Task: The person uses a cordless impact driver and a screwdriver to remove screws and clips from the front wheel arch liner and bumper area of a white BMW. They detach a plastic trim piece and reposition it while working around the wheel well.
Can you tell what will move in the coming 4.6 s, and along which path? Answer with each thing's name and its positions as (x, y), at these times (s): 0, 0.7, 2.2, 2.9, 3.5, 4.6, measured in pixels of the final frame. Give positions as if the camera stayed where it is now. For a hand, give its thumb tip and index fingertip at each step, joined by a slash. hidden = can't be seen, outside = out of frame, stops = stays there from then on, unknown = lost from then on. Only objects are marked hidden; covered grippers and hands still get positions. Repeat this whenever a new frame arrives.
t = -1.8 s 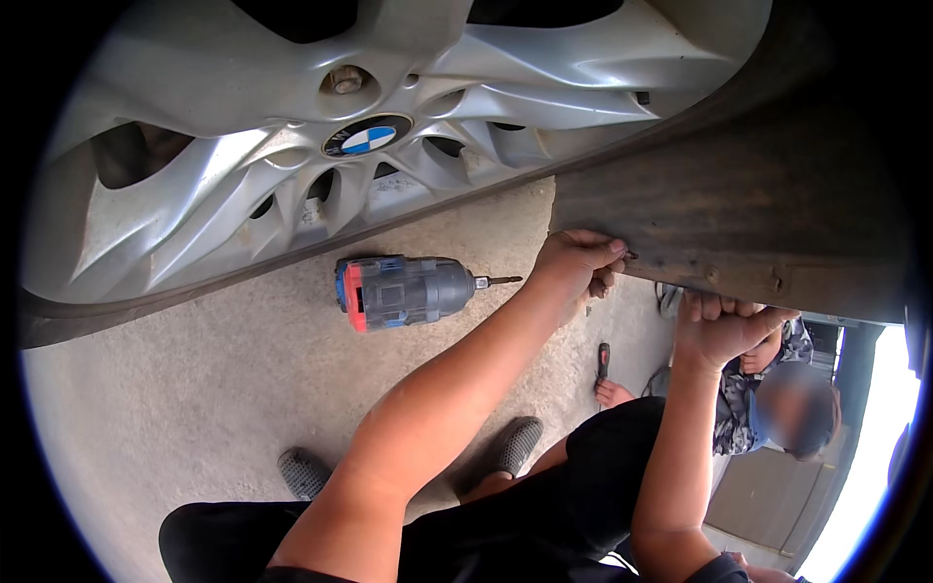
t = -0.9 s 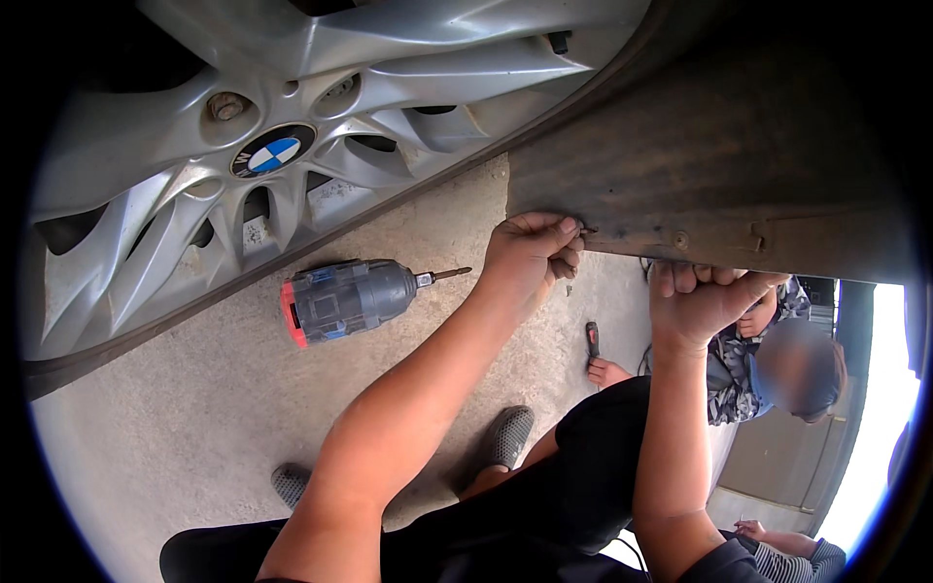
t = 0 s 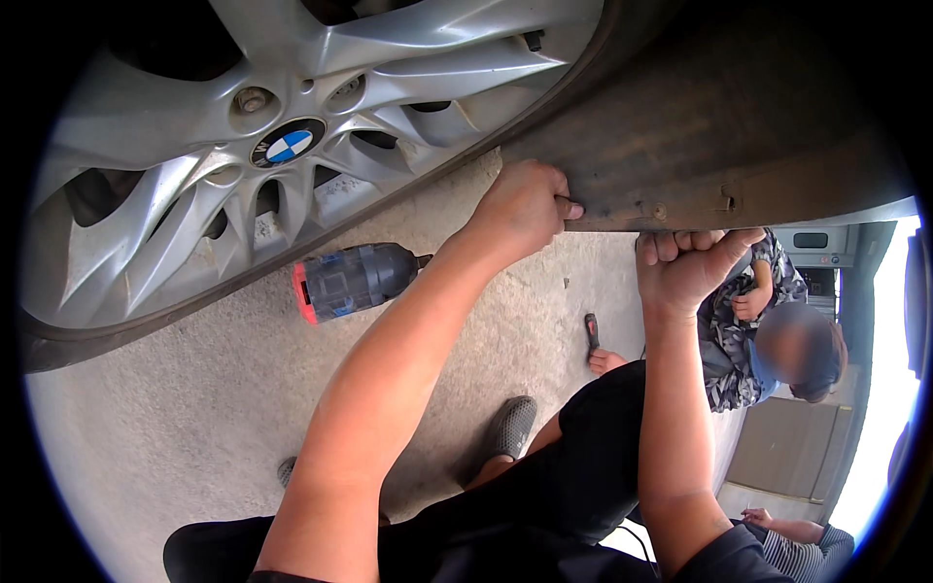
blue and grey cordless impact driver: (357, 280) (357, 280) (392, 240) (444, 222) (455, 226) (464, 227)
left hand: (568, 209)/(555, 217) (559, 219)/(570, 213) (378, 273)/(382, 249) (423, 261)/(438, 232) (432, 262)/(447, 234) (437, 261)/(455, 236)
right hand: (762, 233)/(702, 254) (757, 231)/(697, 255) (739, 216)/(681, 252) stops

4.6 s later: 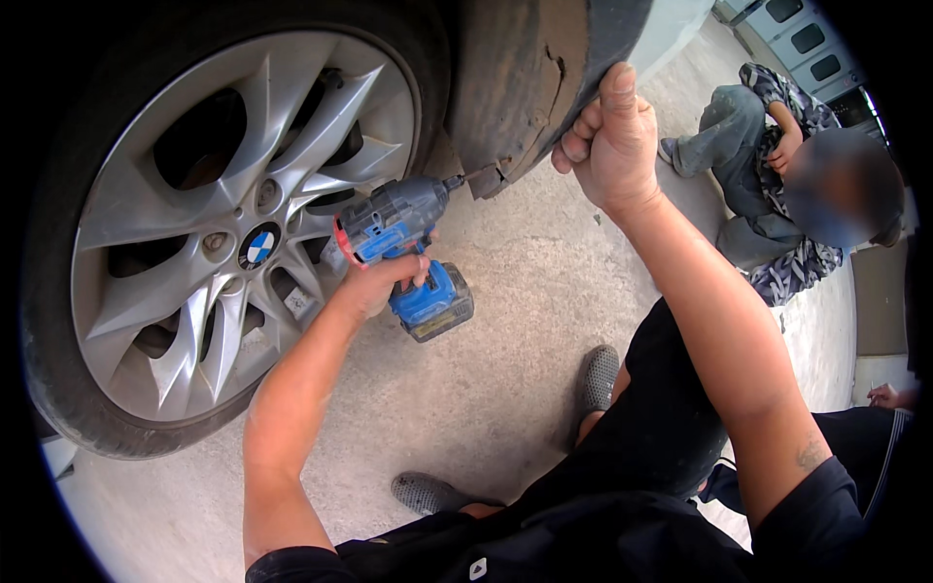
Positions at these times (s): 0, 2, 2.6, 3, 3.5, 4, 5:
blue and grey cordless impact driver: (398, 235) (489, 246) (418, 275) (416, 297) (439, 312) (432, 316) (432, 316)
left hand: (424, 264)/(431, 236) (489, 294)/(494, 267) (436, 300)/(432, 288) (431, 315)/(423, 299) (419, 342)/(423, 317) (455, 237)/(453, 226) (503, 173)/(482, 162)
right hand: (623, 69)/(606, 133) (655, 76)/(617, 137) (610, 63)/(588, 123) (577, 53)/(566, 119) (556, 60)/(549, 127) (611, 75)/(609, 147) (644, 98)/(613, 145)

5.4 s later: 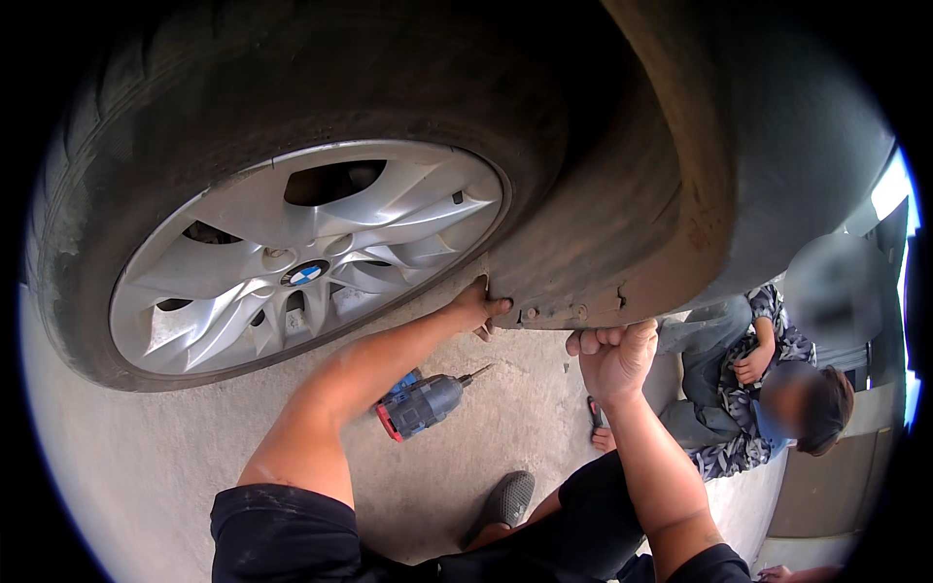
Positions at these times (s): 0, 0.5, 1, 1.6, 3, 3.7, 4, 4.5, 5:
blue and grey cordless impact driver: (420, 404) (420, 404) (420, 404) (427, 393) (450, 342) (453, 347) (457, 341) (461, 334) (456, 331)
left hand: (515, 299)/(502, 283) (509, 302)/(487, 281) (453, 327)/(469, 299) (426, 391)/(428, 376) (426, 344)/(439, 323) (429, 346)/(445, 327) (432, 340)/(447, 317) (423, 336)/(440, 317) (420, 338)/(440, 319)
right hand: (657, 324)/(617, 340) (647, 323)/(610, 342) (646, 313)/(618, 341) (642, 302)/(613, 336) stops

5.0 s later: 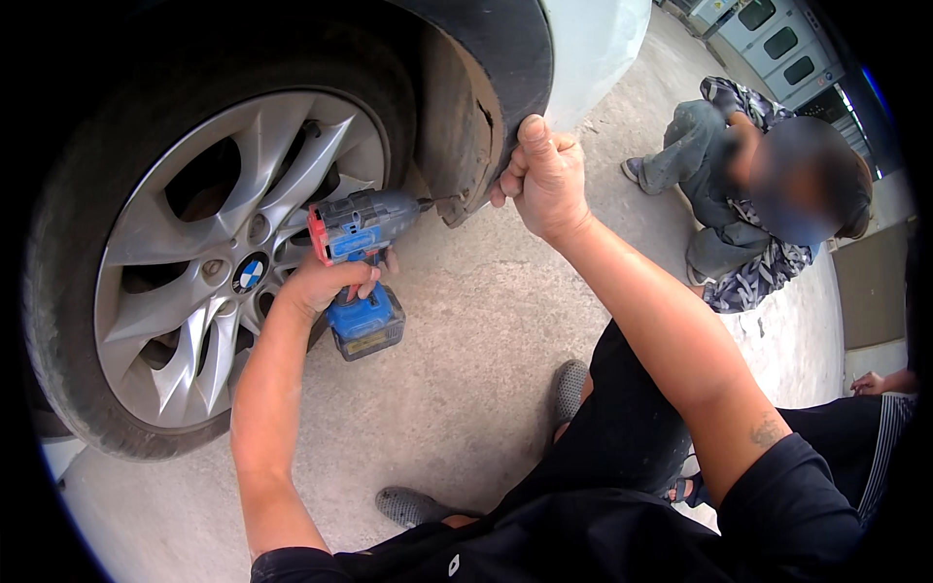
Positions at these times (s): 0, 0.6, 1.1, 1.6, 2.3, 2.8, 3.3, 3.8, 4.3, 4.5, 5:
blue and grey cordless impact driver: (363, 242) (377, 266) (373, 258) (375, 252) (387, 248) (392, 247) (396, 251) (389, 267) (380, 260) (386, 258) (392, 263)
left hand: (374, 275)/(386, 250) (401, 294)/(406, 270) (391, 289)/(401, 265) (393, 282)/(403, 259) (395, 277)/(410, 253) (398, 276)/(410, 255) (405, 280)/(417, 249) (407, 296)/(411, 270) (399, 285)/(407, 264) (401, 283)/(414, 251) (404, 294)/(412, 264)
right hand: (531, 117)/(538, 174) (526, 119)/(537, 182) (530, 118)/(539, 182) (534, 118)/(541, 182) (524, 169)/(508, 214) (531, 174)/(509, 219) (531, 171)/(507, 218) (499, 168)/(491, 216) (501, 168)/(498, 217) (511, 170)/(500, 213) (515, 170)/(500, 211)

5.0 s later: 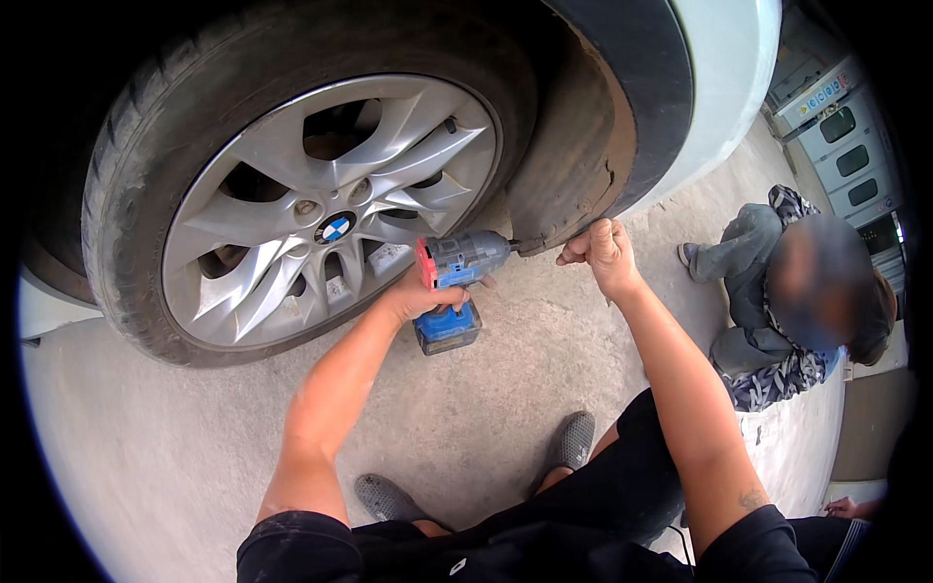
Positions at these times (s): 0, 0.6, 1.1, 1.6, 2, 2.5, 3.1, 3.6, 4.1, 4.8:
blue and grey cordless impact driver: (461, 268) (435, 327) (404, 341) (402, 336) (410, 336) (406, 337) (402, 339) (434, 372) (651, 428) hidden
red and black screwdriver: hidden (643, 342) (643, 342) (643, 342) (638, 343) (652, 371) (607, 425) (612, 423) (647, 511) hidden
bent pry tool with orange and black handle: hidden hidden hidden hidden hidden hidden (621, 474) (647, 517) (674, 567) hidden
left hand: (466, 300)/(480, 276) (441, 344)/(449, 321) (425, 350)/(426, 335) (423, 351)/(425, 336) (433, 350)/(435, 334) (429, 350)/(432, 331) (424, 352)/(425, 334) (443, 386)/(441, 368) (675, 381)/(669, 359) (879, 172)/(867, 152)
right hand: (604, 225)/(574, 256) (608, 254)/(604, 259) (608, 324)/(610, 322) (596, 310)/(592, 309) (635, 354)/(637, 348) (642, 380)/(646, 380) (604, 435)/(613, 424) (608, 430)/(614, 424) (641, 521)/(633, 518) (854, 306)/(843, 297)

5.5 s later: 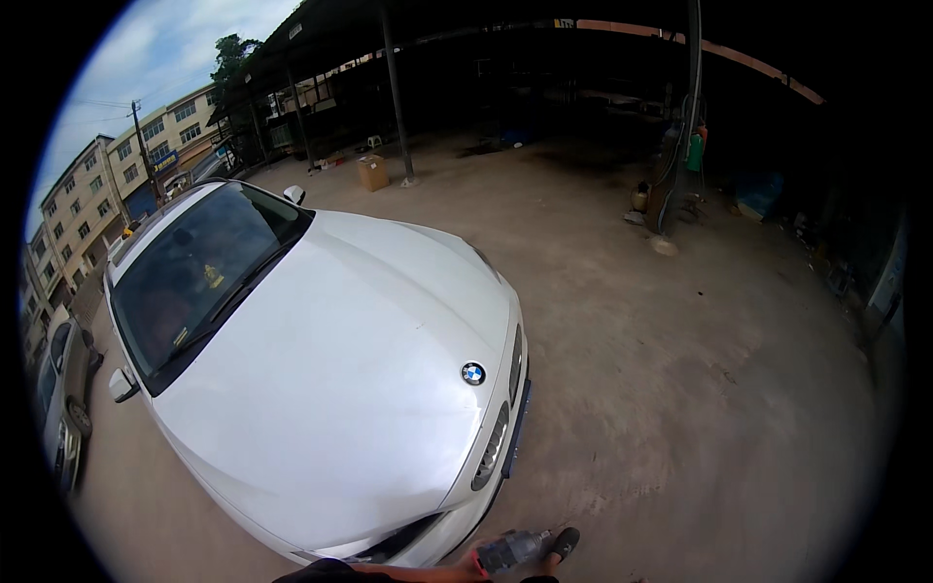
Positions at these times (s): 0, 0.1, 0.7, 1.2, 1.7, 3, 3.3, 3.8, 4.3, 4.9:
blue and grey cordless impact driver: (507, 551) (528, 533) (588, 423) (619, 359) (615, 337) (599, 307) (576, 292) (542, 314) (530, 318) (532, 312)
red and black screwdriver: hidden hidden (737, 396) (752, 369) (725, 298) (569, 232) (549, 247) (527, 284) (514, 300) (511, 306)
bent pry tool with orange and black handle: hidden hidden (720, 422) (743, 378) (721, 307) (569, 237) (549, 252) (531, 291) (528, 292) (526, 300)
left hand: (508, 554)/(513, 543) (523, 541)/(528, 529) (596, 434)/(595, 427) (627, 370)/(623, 367) (623, 344)/(615, 344) (603, 320)/(594, 317) (577, 298)/(575, 298) (538, 317)/(537, 316) (530, 313)/(524, 315) (536, 319)/(529, 316)
right hand: outside (655, 568)/(667, 563) (727, 399)/(728, 394) (743, 368)/(746, 368) (718, 300)/(723, 300) (570, 237)/(569, 233) (550, 251)/(544, 248) (531, 287)/(530, 284) (519, 300)/(520, 298) (509, 304)/(509, 303)

